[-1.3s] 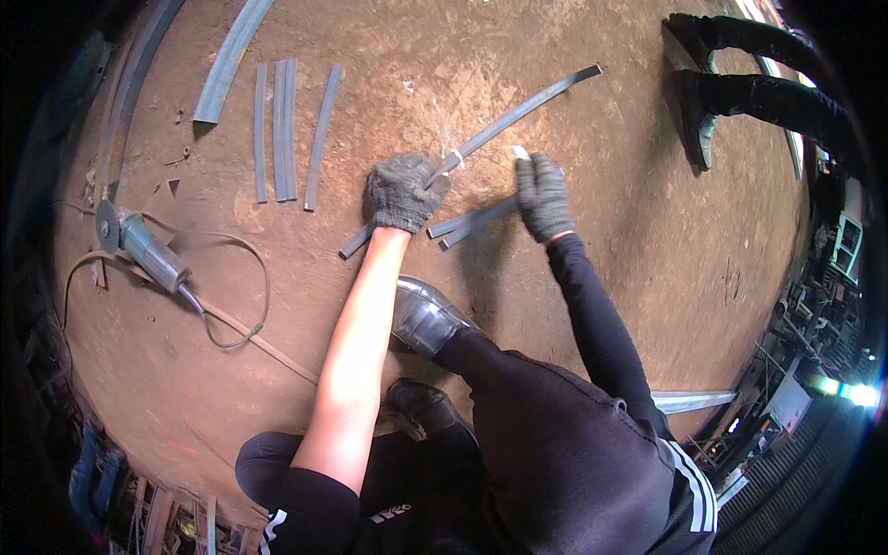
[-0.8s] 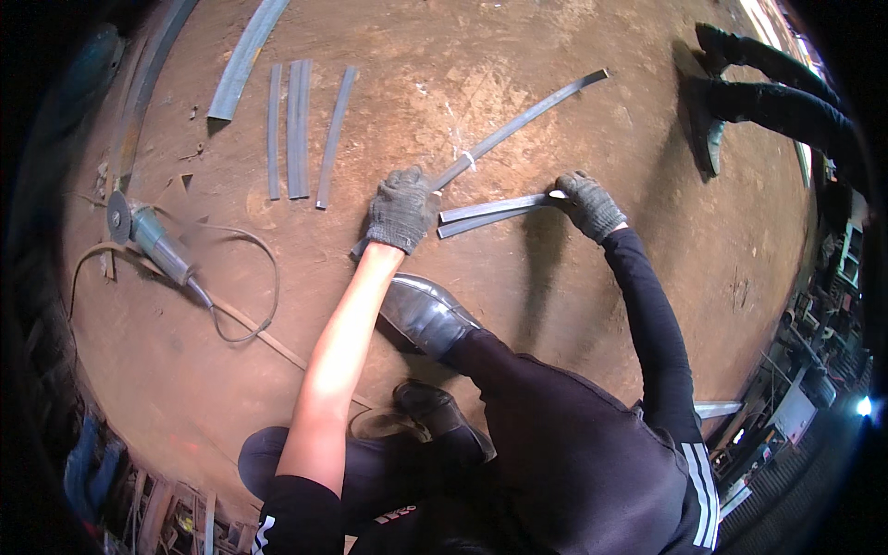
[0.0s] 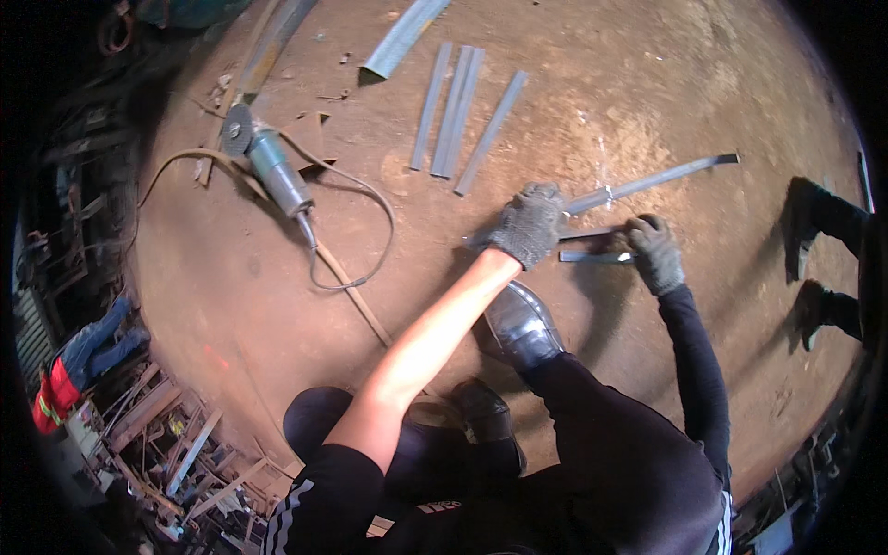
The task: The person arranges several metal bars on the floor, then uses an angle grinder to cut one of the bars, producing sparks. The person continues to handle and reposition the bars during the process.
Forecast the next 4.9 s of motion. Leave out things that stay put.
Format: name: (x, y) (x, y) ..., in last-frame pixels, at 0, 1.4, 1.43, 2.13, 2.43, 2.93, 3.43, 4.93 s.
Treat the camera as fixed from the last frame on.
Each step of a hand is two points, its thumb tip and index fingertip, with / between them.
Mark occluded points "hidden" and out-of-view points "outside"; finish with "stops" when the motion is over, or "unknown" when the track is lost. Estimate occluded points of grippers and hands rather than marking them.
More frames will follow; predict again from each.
medium gray metal angle bar: (574, 207) (540, 244) stops
short gray metal angle bar: (594, 234) (584, 258) (585, 258) (584, 254) (584, 254) (584, 255) (583, 255) (630, 266)
short gray metal angle bar: (599, 258) (591, 263) (592, 263) (590, 258) (589, 259) (588, 260) (586, 259) (650, 276)
white chalk stick: (624, 257) (612, 240) (615, 241) (630, 231) (634, 229) (637, 228) (637, 228) (604, 227)
left hand: (557, 213)/(551, 205) (566, 244)/(565, 236) (566, 245)/(565, 236) (565, 240)/(563, 233) (566, 238)/(566, 232) (568, 239)/(566, 230) (567, 240)/(566, 230) (564, 242)/(555, 233)
right hand: (624, 244)/(621, 234) (627, 246)/(629, 236) (630, 247)/(631, 237) (638, 245)/(643, 238) (639, 243)/(644, 237) (641, 242)/(646, 235) (641, 241)/(645, 235) (607, 259)/(609, 231)

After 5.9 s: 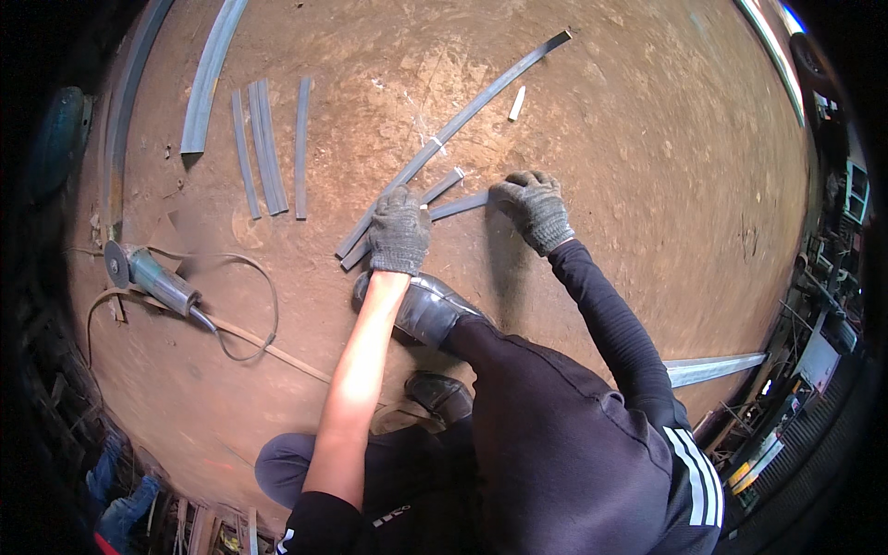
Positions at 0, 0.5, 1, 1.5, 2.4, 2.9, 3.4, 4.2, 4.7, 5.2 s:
short gray metal angle bar: (480, 198) (461, 197) (426, 225) (437, 216) (432, 216) (432, 217) (432, 217) (430, 217) (439, 213) (450, 207)
short gray metal angle bar: (483, 201) (461, 198) (416, 233) (424, 226) (418, 223) (418, 223) (418, 224) (414, 223) (430, 215) (452, 206)
left hand: (424, 207)/(415, 195) (430, 224)/(427, 208) (453, 215)/(449, 199) (485, 192)/(479, 186) (484, 192)/(479, 187) (483, 191)/(478, 188) (484, 192)/(479, 188) (485, 191)/(476, 186) (479, 198)/(475, 189) (473, 200)/(470, 190)
right hand: (501, 205)/(497, 182) (515, 176)/(520, 150) (516, 187)/(518, 162) (518, 188)/(517, 161) (527, 179)/(519, 163) (525, 181)/(517, 164) (524, 185)/(518, 164) (523, 184)/(518, 165) (522, 184)/(519, 165) (512, 110)/(526, 112)

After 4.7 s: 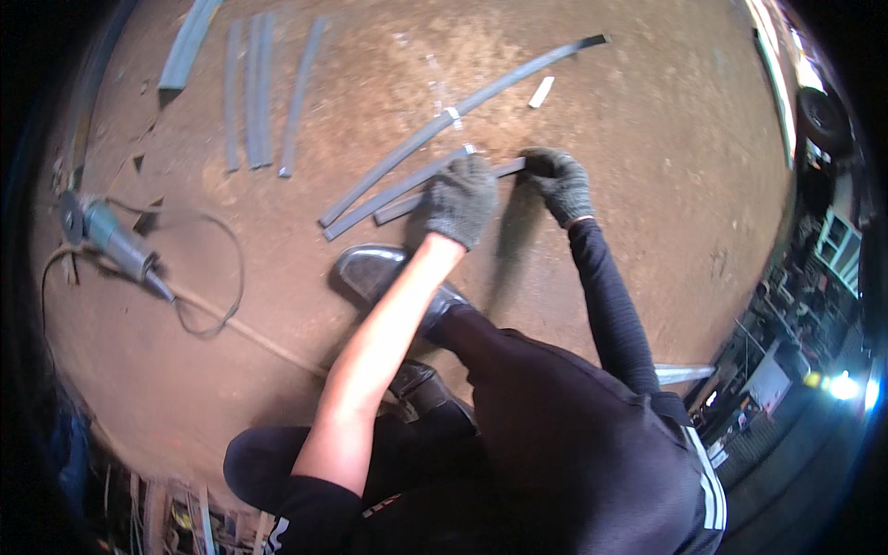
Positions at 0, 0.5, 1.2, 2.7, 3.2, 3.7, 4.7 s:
medium gray metal angle bar: (395, 189) (395, 189) (395, 189) (395, 189) (395, 189) (415, 186) (287, 161)
short gray metal angle bar: (450, 191) (459, 187) (459, 188) (460, 187) (450, 189) (488, 177) (450, 206)
short gray metal angle bar: (452, 194) (446, 193) (445, 193) (444, 186) (437, 189) (476, 177) (469, 220)
white chalk stick: (541, 92) (546, 86) (534, 162) (523, 163) (519, 169) (533, 168) (560, 168)
left hand: (480, 181)/(477, 171) (472, 182)/(471, 171) (466, 190)/(465, 168) (465, 183)/(465, 169) (462, 184)/(461, 169) (453, 180)/(451, 154) (398, 167)/(386, 157)
right hand: (525, 174)/(525, 155) (530, 98)/(542, 103) (533, 178)/(536, 171) (522, 172)/(530, 172) (524, 181)/(531, 180) (510, 176)/(514, 143) (496, 201)/(498, 193)

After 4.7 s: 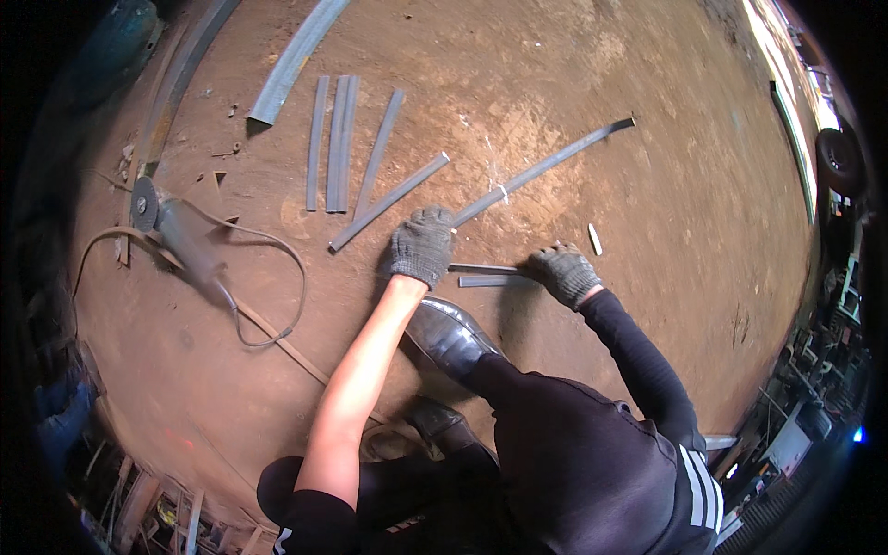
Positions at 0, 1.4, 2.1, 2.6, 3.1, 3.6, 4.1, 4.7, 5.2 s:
long gray metal angle bar: (502, 190) (562, 155) (452, 254) (326, 403) (298, 108) (478, 136) (488, 152) stops
short gray metal angle bar: (495, 269) hidden (510, 294) stops
teal angle grinder: (180, 234) (179, 201) (173, 243) outside (657, 201) (565, 238) (566, 210) (528, 206) (459, 174)
left hand: (454, 231)/(444, 222) (456, 224)/(444, 216) (392, 318)/(374, 322) (257, 451)/(240, 450) (270, 219)/(267, 244) (439, 189)/(425, 187) (411, 204)/(413, 193) (565, 262)/(524, 221) (496, 213)/(497, 191)
right hand: (533, 269)/(536, 263) (190, 247)/(215, 213) (207, 287)/(205, 263) (425, 68)/(429, 28) (611, 299)/(593, 233) (532, 328)/(529, 282) (537, 286)/(555, 245) (507, 281)/(525, 238) (513, 282)/(513, 228)

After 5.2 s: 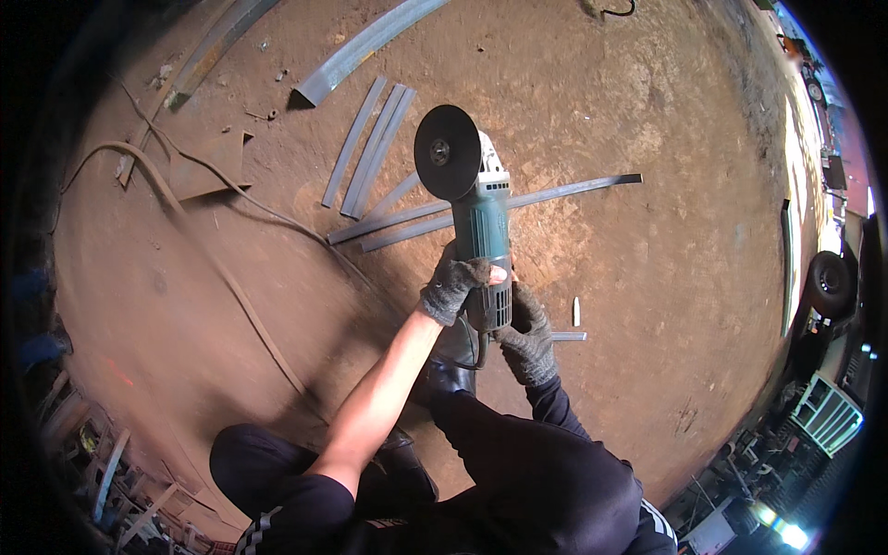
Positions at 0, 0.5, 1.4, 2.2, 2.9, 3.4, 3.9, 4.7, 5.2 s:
long gray metal angle bar: (513, 201) (513, 201) (513, 201) (513, 201) (494, 206) (492, 207) (492, 206) hidden hidden
teal angle grinder: (480, 225) (491, 219) (565, 251) (547, 254) (548, 248) (548, 248) (547, 249) (549, 245) (548, 241)
left hand: (503, 272)/(507, 249) (502, 266)/(519, 246) (559, 306)/(546, 278) (419, 293)/(423, 280) (453, 310)/(443, 231) stops
right hand: (495, 334)/(508, 284) (503, 330)/(504, 289) (540, 268)/(542, 247) (524, 269)/(546, 255) (527, 262)/(551, 250) (525, 263)/(547, 250) (528, 264)/(550, 250) (527, 262)/(550, 250) (525, 257)/(548, 244)

